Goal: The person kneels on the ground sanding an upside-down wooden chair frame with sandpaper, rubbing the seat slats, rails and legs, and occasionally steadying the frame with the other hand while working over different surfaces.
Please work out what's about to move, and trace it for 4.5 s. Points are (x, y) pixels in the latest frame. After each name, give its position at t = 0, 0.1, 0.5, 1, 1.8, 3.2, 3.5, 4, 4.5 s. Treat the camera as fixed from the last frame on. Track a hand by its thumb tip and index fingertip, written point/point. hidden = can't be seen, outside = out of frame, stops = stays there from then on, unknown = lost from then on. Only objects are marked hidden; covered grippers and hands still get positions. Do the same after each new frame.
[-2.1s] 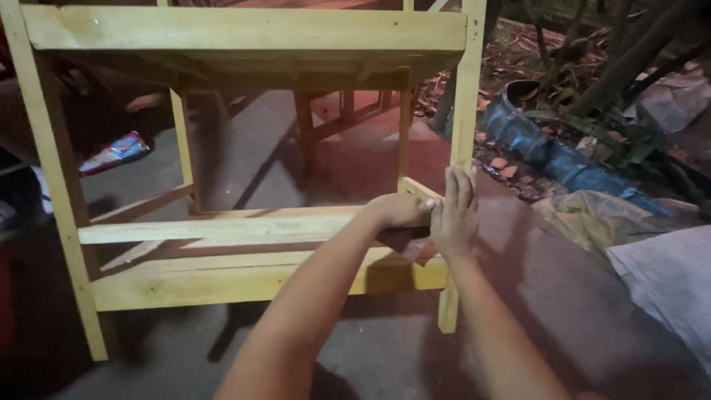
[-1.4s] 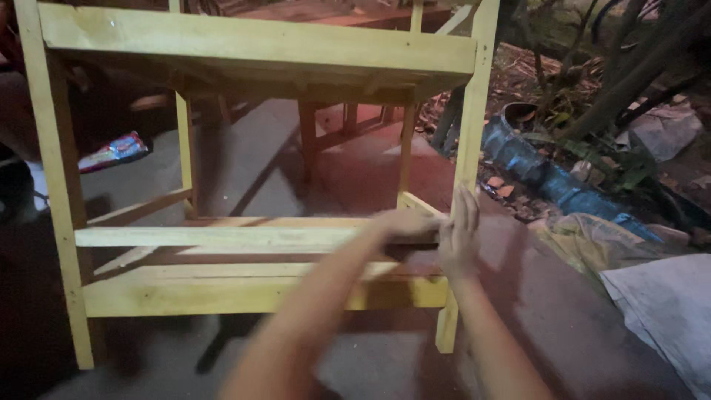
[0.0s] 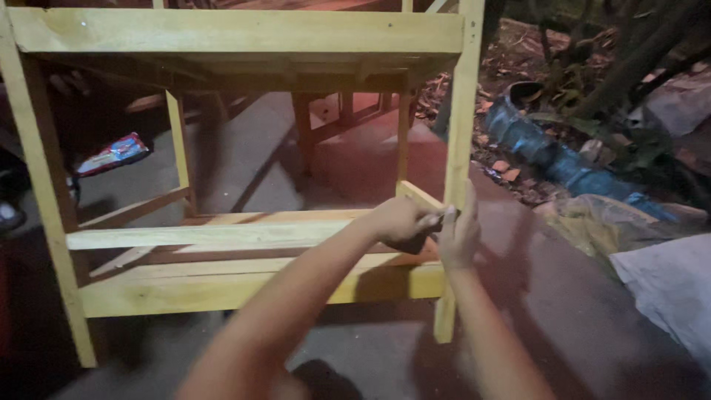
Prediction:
folded white-backed sandpaper: (413, 240) (408, 225) (411, 220) hidden hidden (423, 219) (81, 237) (165, 224) (240, 213)
left hand: (441, 223)/(438, 224) (414, 229)/(420, 222) (416, 227)/(418, 225) (234, 242)/(232, 234) (235, 244)/(245, 217) (419, 225)/(433, 216) (175, 249)/(186, 227) (331, 233)/(340, 217) (249, 238)/(257, 225)
right hand: (450, 208)/(466, 185) (453, 209)/(469, 185) (454, 206)/(470, 180) (454, 205)/(470, 180) (456, 206)/(470, 180) (462, 203)/(472, 177) (460, 204)/(475, 178) (461, 203)/(480, 176) (307, 247)/(310, 222)

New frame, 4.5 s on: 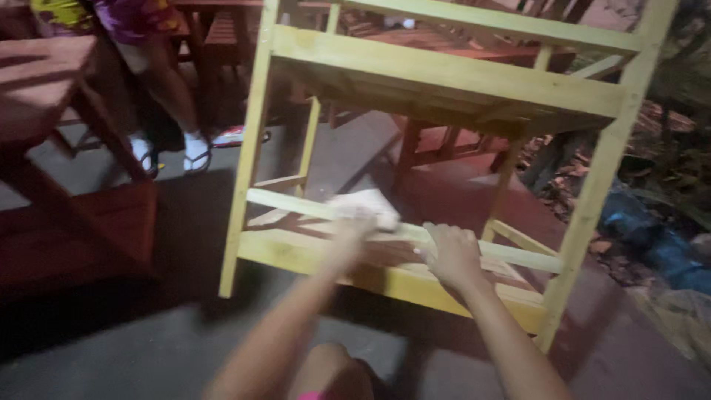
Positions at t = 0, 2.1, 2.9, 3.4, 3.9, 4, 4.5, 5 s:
folded white-backed sandpaper: (367, 208) (273, 199) (375, 212) (375, 210) (428, 224) (480, 239) (291, 199) (393, 221)
left hand: (369, 229)/(376, 221) (302, 200)/(308, 206) (362, 241)/(365, 216) (375, 233)/(376, 219) (431, 248)/(429, 229) (482, 271)/(481, 233) (304, 212)/(309, 193) (398, 245)/(407, 226)
right hand: (424, 249)/(429, 229) (415, 247)/(415, 226) (419, 246)/(416, 225) (420, 245)/(419, 224) (488, 266)/(499, 235) (504, 264)/(509, 230) (512, 265)/(517, 248) (515, 268)/(522, 249)

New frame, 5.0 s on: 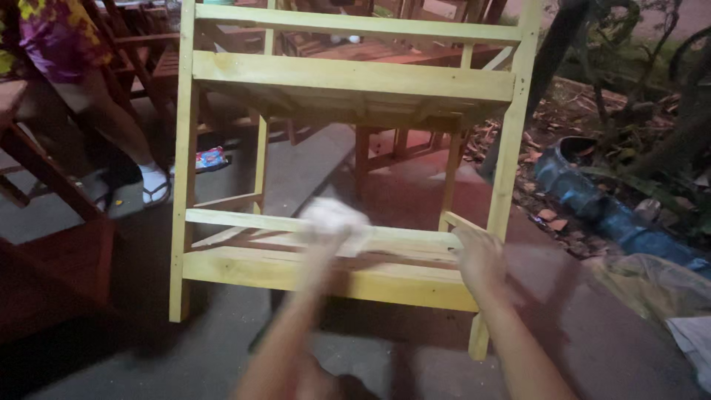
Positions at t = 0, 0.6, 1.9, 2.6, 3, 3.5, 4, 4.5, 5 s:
folded white-backed sandpaper: (336, 222) (455, 238) (401, 240) (453, 241) (320, 229) (379, 232) (431, 236) (258, 213) (435, 232)
left hand: (343, 245)/(349, 226) (464, 264)/(479, 239) (413, 266)/(435, 248) (468, 272)/(489, 256) (345, 245)/(358, 227) (396, 246)/(404, 237) (472, 249)/(483, 237) (270, 237)/(282, 210) (446, 276)/(461, 250)
right hand: (453, 252)/(456, 233) (484, 260)/(512, 230) (487, 265)/(507, 224) (487, 262)/(511, 221) (490, 262)/(508, 223) (483, 253)/(506, 222) (484, 255)/(506, 220) (475, 255)/(503, 221) (487, 259)/(507, 228)

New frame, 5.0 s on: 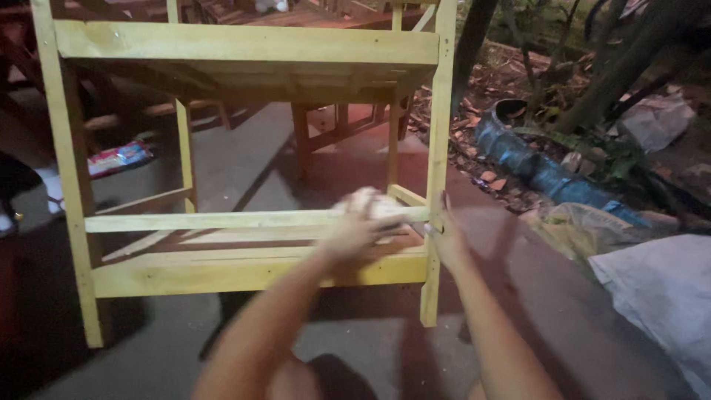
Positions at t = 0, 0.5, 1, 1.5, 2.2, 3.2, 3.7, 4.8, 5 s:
folded white-backed sandpaper: (372, 209) (387, 211) (389, 211) (388, 212) (337, 214) (304, 210) (218, 199) (132, 239) (210, 218)
left hand: (387, 251)/(399, 224) (399, 243)/(419, 223) (401, 245)/(416, 225) (392, 232)/(421, 221) (352, 238)/(375, 224) (323, 231)/(353, 230) (228, 212)/(223, 186) (161, 225)/(163, 221) (236, 210)/(232, 210)
right hand: (428, 228)/(444, 195) (433, 223)/(433, 211) (433, 223)/(435, 206) (431, 218)/(428, 207) (434, 220)/(434, 206) (375, 216)/(369, 211) (374, 210)/(369, 208) (282, 209)/(277, 205) (255, 216)/(252, 209)

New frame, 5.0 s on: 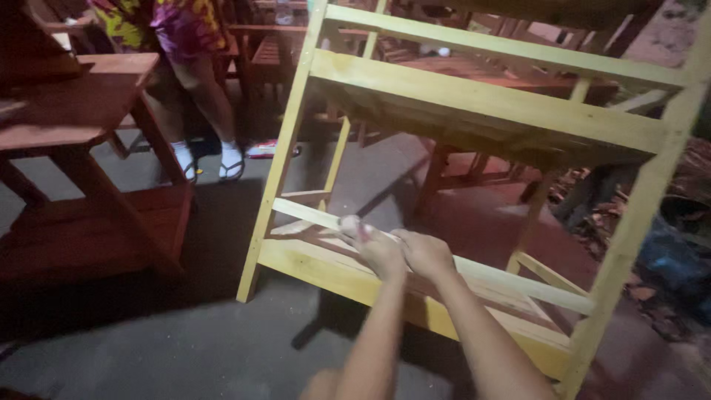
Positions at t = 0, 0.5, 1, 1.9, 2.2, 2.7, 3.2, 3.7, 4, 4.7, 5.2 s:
folded white-backed sandpaper: (351, 228) (326, 225) (322, 228) (300, 208) (320, 204) (329, 210) (340, 215) (351, 219) (317, 206) (386, 233) (378, 234)
left hand: (376, 229)/(370, 226) (331, 223)/(320, 218) (334, 223)/(331, 225) (328, 211)/(296, 211) (335, 214)/(306, 211) (340, 227)/(330, 231) (352, 235)/(331, 227) (361, 238)/(342, 225) (334, 217)/(320, 213) (389, 263)/(389, 239) (387, 273)/(385, 242)
right hand: (395, 241)/(391, 233) (394, 243)/(390, 235) (393, 244)/(390, 235) (429, 242)/(436, 259) (432, 244)/(439, 260) stops

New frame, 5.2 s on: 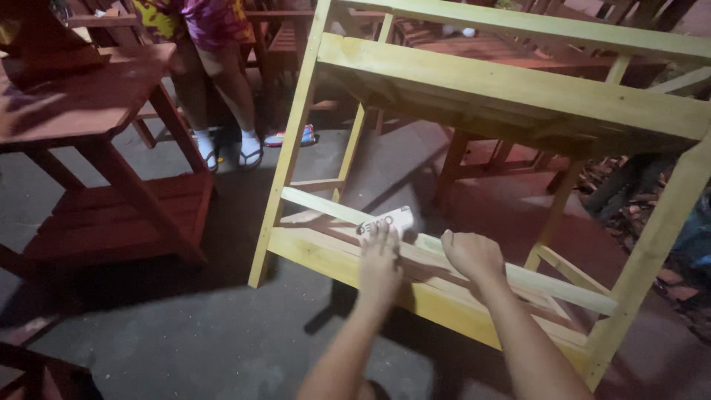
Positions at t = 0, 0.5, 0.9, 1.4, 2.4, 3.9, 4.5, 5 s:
folded white-backed sandpaper: (389, 223) (301, 191) (453, 244) (427, 245) (372, 222) (340, 207) (438, 248) (540, 274)
left hand: (398, 263)/(396, 232) (328, 200)/(310, 184) (446, 267)/(451, 243) (427, 263)/(433, 242) (396, 247)/(371, 219) (343, 235)/(348, 214) (437, 294)/(440, 257) (544, 309)/(577, 303)
right hand: (449, 233)/(456, 253) (520, 265)/(531, 278) (520, 266)/(531, 278) (511, 266)/(530, 275) (511, 267)/(529, 276) (512, 267)/(526, 274) (595, 277)/(629, 265) (603, 277)/(653, 260)

